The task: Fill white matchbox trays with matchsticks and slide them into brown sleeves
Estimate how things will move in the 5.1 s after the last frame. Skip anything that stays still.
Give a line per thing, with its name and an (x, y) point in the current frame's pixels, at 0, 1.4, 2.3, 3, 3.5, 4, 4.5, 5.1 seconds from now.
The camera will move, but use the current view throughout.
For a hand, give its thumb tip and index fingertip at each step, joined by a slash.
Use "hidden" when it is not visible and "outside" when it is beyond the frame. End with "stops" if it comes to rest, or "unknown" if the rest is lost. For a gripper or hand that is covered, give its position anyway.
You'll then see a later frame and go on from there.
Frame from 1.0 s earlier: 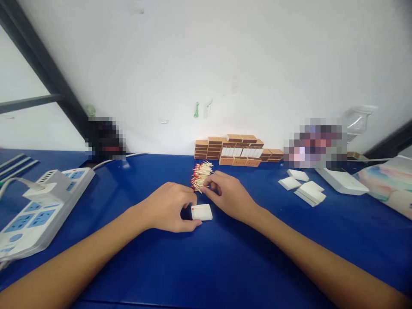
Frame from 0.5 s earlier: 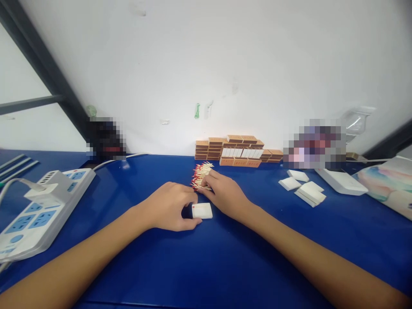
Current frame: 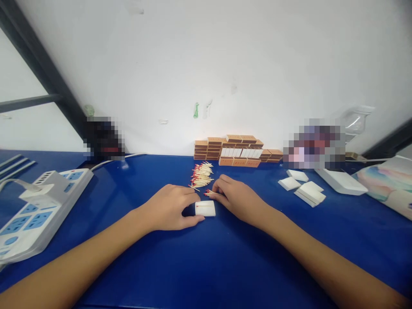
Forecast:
right hand: (212, 194)/(216, 195) (217, 195)/(214, 193) (219, 195)/(222, 196) (221, 195)/(222, 198) (221, 196)/(224, 198) (221, 196)/(225, 198) (221, 196)/(225, 199) (220, 193)/(222, 195)

